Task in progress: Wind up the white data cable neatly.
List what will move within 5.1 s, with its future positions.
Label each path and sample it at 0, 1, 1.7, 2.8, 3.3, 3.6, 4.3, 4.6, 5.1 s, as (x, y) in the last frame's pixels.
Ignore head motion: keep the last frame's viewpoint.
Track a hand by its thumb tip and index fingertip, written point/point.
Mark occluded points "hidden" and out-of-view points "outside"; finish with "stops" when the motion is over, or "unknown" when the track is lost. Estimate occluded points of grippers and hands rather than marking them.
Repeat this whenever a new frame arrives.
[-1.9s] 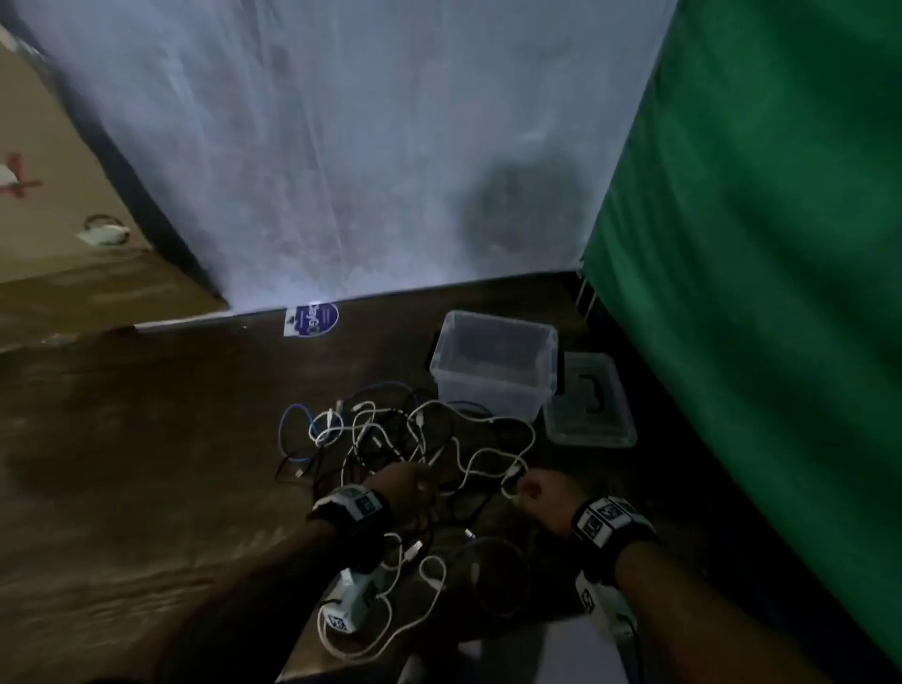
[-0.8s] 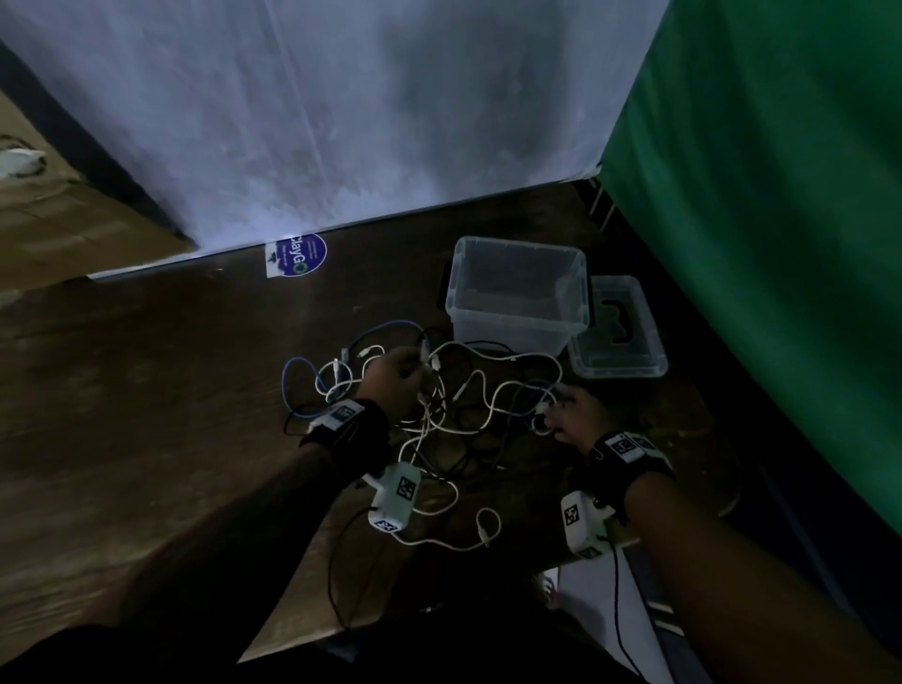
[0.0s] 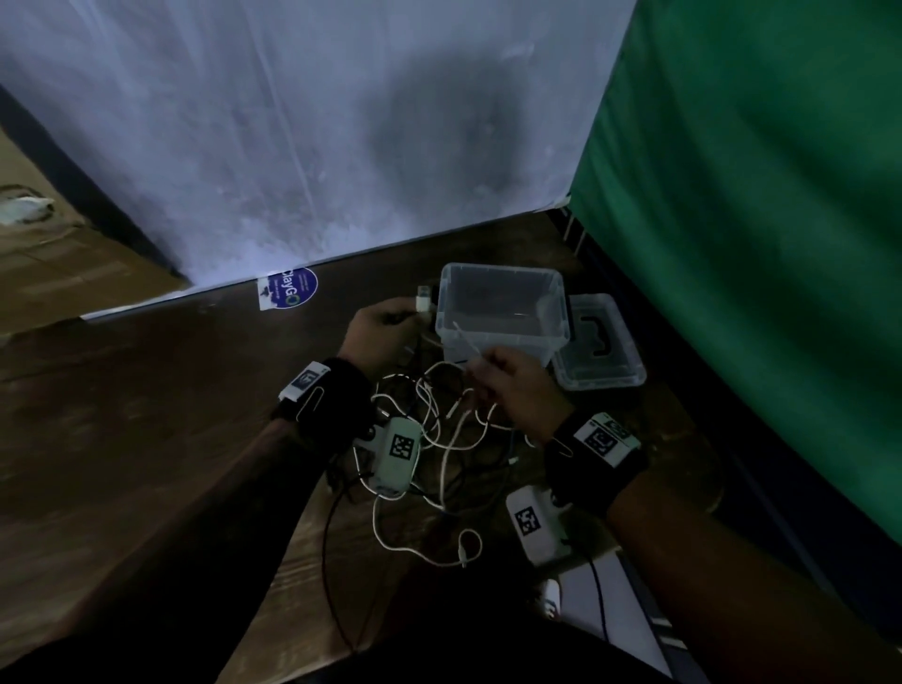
white data cable: (443, 465) (527, 321) (509, 430) (535, 430) (502, 385) (481, 392) (526, 386) (493, 377) (497, 388)
left hand: (425, 318)/(433, 308) (470, 344)/(463, 373) (486, 343)/(503, 347) (502, 381)/(524, 383) (498, 346)/(510, 341) (469, 346)/(485, 339) (524, 377)/(547, 387) (481, 341)/(504, 342) (496, 378)/(514, 385)
right hand: (471, 359)/(468, 373) (573, 293)/(568, 299) (489, 396)/(490, 409) (528, 368)/(525, 375) (515, 392)/(501, 384) (490, 428)/(483, 436) (544, 357)/(534, 362) (498, 407)/(485, 404) (514, 391)/(507, 397)

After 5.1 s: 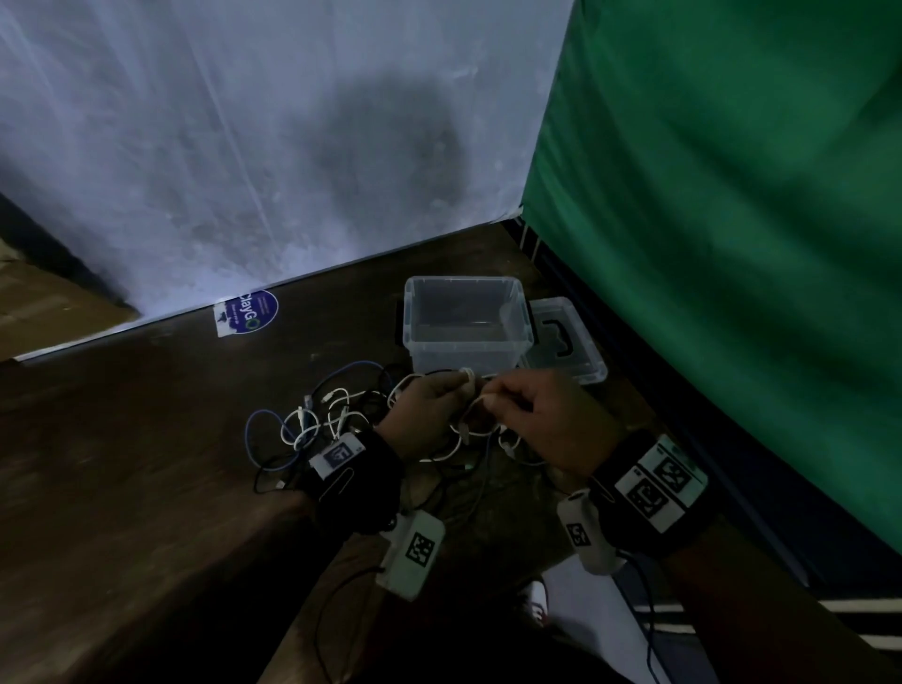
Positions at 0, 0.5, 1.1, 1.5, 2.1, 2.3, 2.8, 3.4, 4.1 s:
white data cable: (469, 392) (481, 377) (430, 377) (455, 384) (482, 395) (478, 391) (483, 388) (484, 406) (484, 408)
left hand: (467, 383)/(484, 389) (481, 364)/(503, 370) (405, 332)/(425, 328) (455, 369)/(469, 373) (475, 368)/(472, 403) (468, 358)/(461, 394) (473, 363)/(472, 368) (474, 385)/(485, 395) (473, 383)/(489, 379)
right hand: (485, 395)/(479, 401) (497, 370)/(482, 368) (451, 423)/(458, 443) (469, 405)/(468, 410) (492, 367)/(480, 379) (481, 391)/(471, 387) (489, 375)/(497, 391) (503, 349)/(506, 364) (502, 378)/(491, 374)

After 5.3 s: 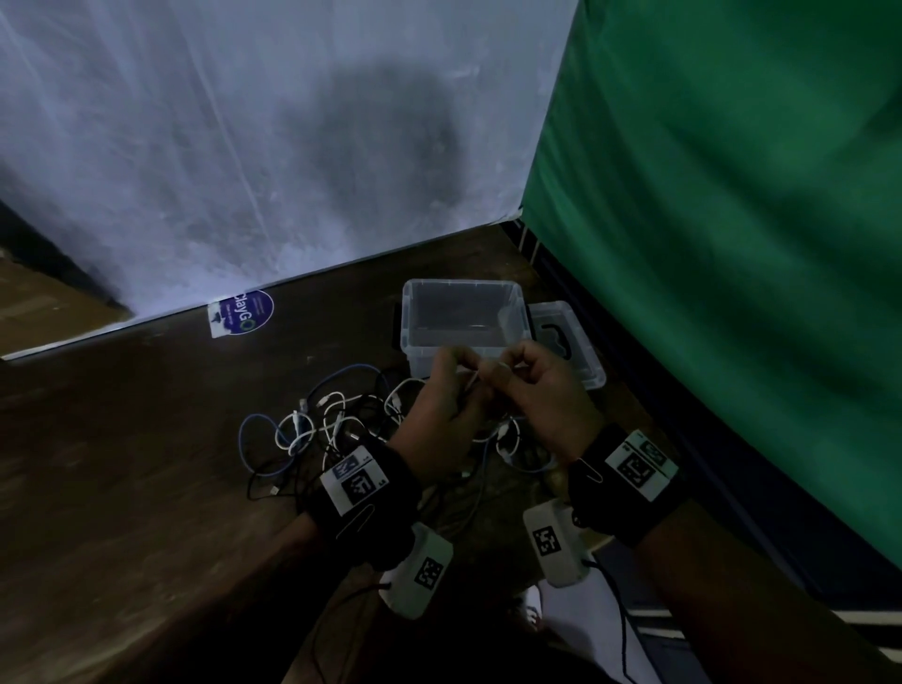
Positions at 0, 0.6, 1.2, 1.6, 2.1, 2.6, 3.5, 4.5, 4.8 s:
white data cable: (479, 388) (485, 405) (497, 408) (489, 398) (488, 396) (486, 398) (485, 397) (488, 386) (496, 389)
left hand: (493, 383)/(486, 368) (475, 372)/(495, 389) (489, 389)/(511, 380) (493, 383)/(500, 396) (492, 371)/(503, 382) (491, 378)/(503, 382) (482, 363)/(492, 364) (473, 373)/(481, 361) (481, 377)/(490, 370)
right hand: (483, 361)/(492, 371) (500, 356)/(500, 366) (502, 366)/(501, 360) (503, 347)/(503, 348) (513, 332)/(511, 333) (511, 334)/(510, 336) (501, 365)/(489, 369) (506, 368)/(510, 364) (516, 364)/(510, 358)

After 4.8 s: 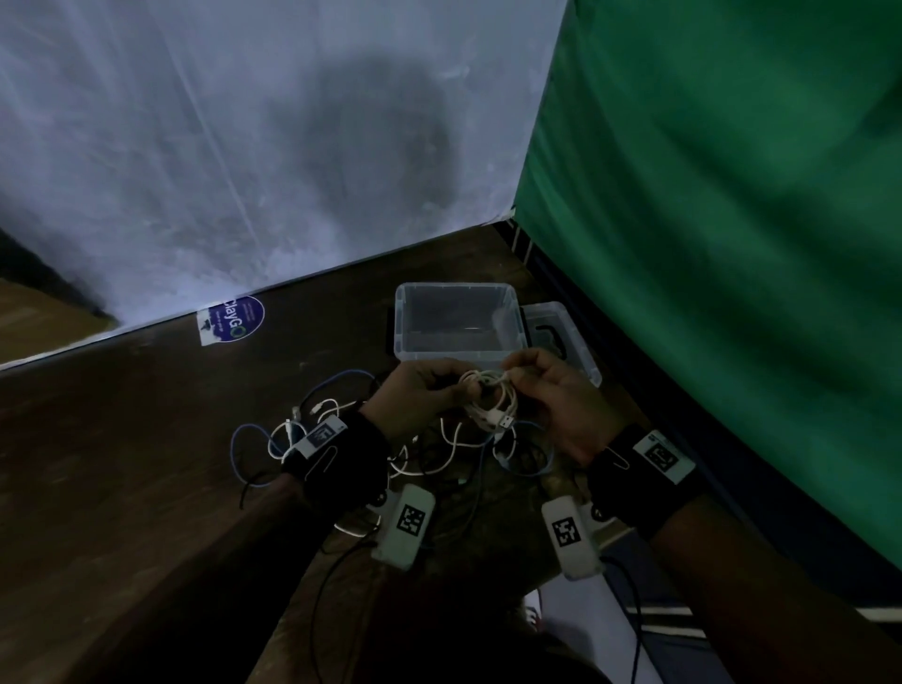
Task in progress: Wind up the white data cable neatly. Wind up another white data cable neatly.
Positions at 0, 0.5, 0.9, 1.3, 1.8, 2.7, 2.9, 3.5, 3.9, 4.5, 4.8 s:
white data cable: (490, 399) (516, 427) (584, 429) (575, 418) (577, 425) (581, 440) stops
white data cable: (451, 446) (451, 446) (451, 446) (451, 446) (477, 388) (502, 330) (522, 353) (503, 311) (590, 350) (564, 365) (527, 441)
left hand: (475, 386)/(484, 378) (502, 403)/(504, 406) (473, 454)/(467, 447) (480, 461)/(463, 446) (457, 409)/(465, 392) (409, 386)/(426, 396) (427, 343)/(441, 354) (489, 390)/(490, 400) (409, 401)/(423, 398) (490, 379)/(498, 405) (476, 355)/(481, 368)
right hand: (511, 371)/(505, 365) (528, 420)/(535, 415) (583, 436)/(585, 432) (567, 450)/(573, 429) (473, 386)/(470, 365) (552, 273)/(549, 283) (542, 314)/(547, 327) (522, 263)/(507, 264) (620, 238)/(607, 222) (574, 279)/(563, 272) (534, 363)/(529, 355)

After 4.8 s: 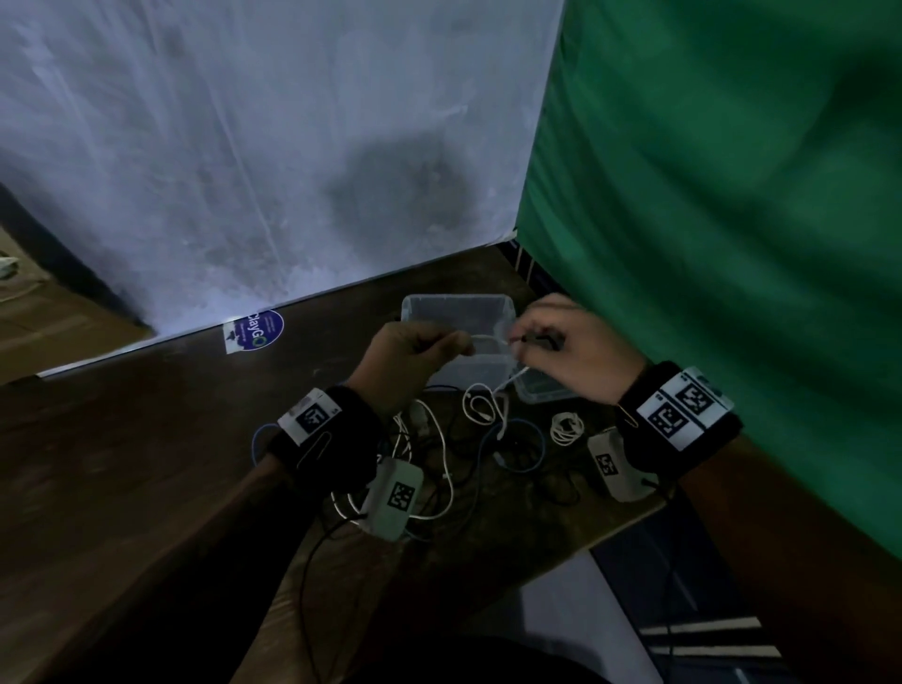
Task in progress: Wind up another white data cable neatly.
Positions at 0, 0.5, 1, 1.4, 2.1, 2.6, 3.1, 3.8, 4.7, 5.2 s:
white data cable: (489, 388) (492, 357) (443, 344) (489, 341) (455, 342) (479, 354) (431, 357) (474, 367) (492, 374) (432, 334)
left hand: (460, 336)/(466, 350) (460, 330)/(463, 357) (433, 304)/(452, 304) (472, 335)/(500, 352) (445, 327)/(463, 329) (472, 333)/(500, 329) (420, 319)/(438, 326) (465, 334)/(486, 328) (478, 348)/(495, 376) (407, 297)/(417, 305)
right hand: (512, 345)/(509, 340) (514, 303)/(511, 317) (449, 400)/(438, 401) (506, 303)/(504, 325) (471, 359)/(467, 374) (495, 324)/(488, 342) (455, 391)/(451, 404) (489, 371)/(475, 381) (515, 345)/(503, 352) (480, 376)/(463, 377)

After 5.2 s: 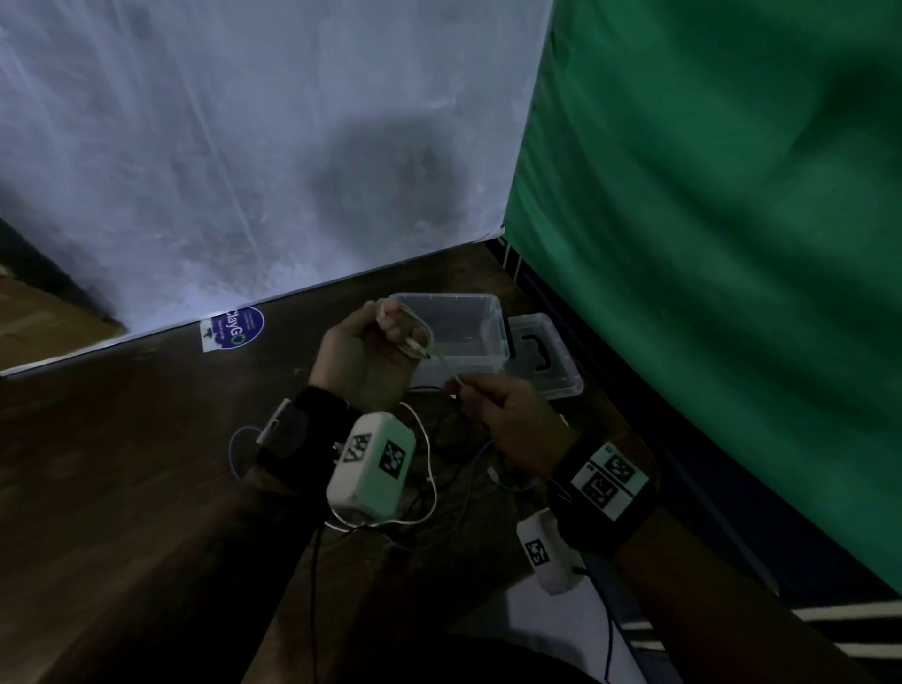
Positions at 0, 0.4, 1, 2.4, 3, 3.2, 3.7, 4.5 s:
white data cable: (416, 338) (418, 360) (459, 365) (469, 361) (468, 393) (465, 390) (476, 414) (469, 370)
left hand: (389, 302)/(399, 311) (396, 318)/(395, 345) (431, 330)/(450, 356) (447, 347)/(476, 366) (478, 387)/(471, 406) (469, 372)/(463, 393) (472, 381)/(477, 426) (448, 351)/(471, 359)
right hand: (463, 384)/(446, 385) (465, 412)/(449, 418) (465, 365)/(459, 378) (461, 355)/(464, 354) (494, 348)/(482, 344) (492, 339)/(486, 328) (541, 264)/(538, 271) (499, 358)/(476, 360)

